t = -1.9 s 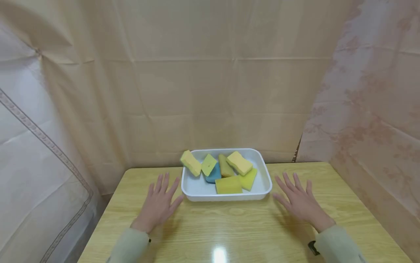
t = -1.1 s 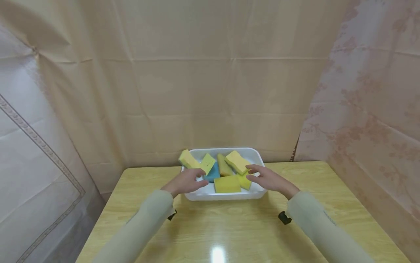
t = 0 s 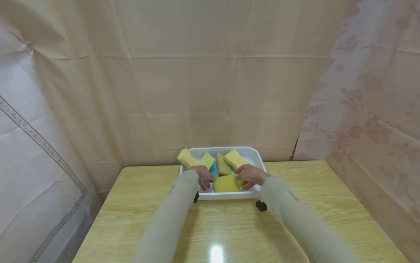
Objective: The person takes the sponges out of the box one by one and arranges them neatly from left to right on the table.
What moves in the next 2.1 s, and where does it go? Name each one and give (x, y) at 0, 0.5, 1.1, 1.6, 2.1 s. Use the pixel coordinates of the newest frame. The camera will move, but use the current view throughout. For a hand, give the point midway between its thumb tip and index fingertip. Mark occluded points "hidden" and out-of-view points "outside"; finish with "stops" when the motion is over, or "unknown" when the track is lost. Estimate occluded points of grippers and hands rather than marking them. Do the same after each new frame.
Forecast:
mustard yellow sponge: (226, 184) (227, 184) (227, 183) (224, 180) (213, 177)
left hand: (214, 180) (215, 183) (216, 181) (216, 178) (204, 170)
right hand: (237, 176) (237, 181) (236, 177) (234, 171) (224, 173)

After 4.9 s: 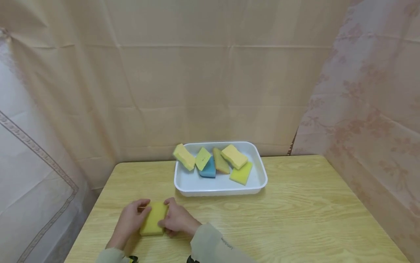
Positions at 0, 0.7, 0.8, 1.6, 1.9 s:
left hand: (151, 204) (151, 206) (151, 206) (152, 194) (158, 178)
right hand: (162, 215) (162, 216) (162, 216) (160, 202) (167, 181)

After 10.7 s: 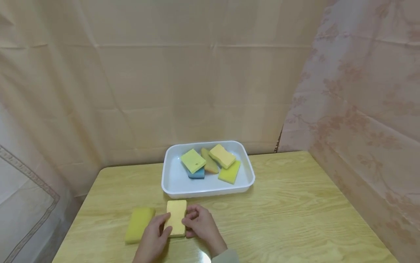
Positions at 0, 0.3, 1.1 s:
left hand: (172, 220) (171, 220) (178, 192)
right hand: (185, 216) (185, 216) (192, 187)

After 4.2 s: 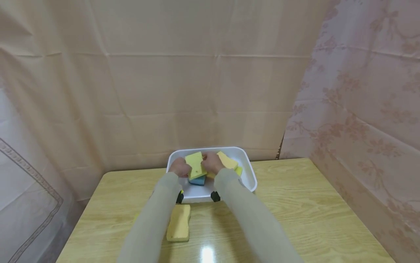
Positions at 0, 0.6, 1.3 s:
left hand: (189, 169) (188, 158) (191, 157)

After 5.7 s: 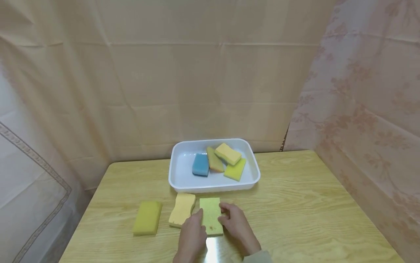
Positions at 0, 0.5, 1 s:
left hand: (203, 218) (205, 215) (206, 202)
right hand: (219, 211) (220, 210) (221, 192)

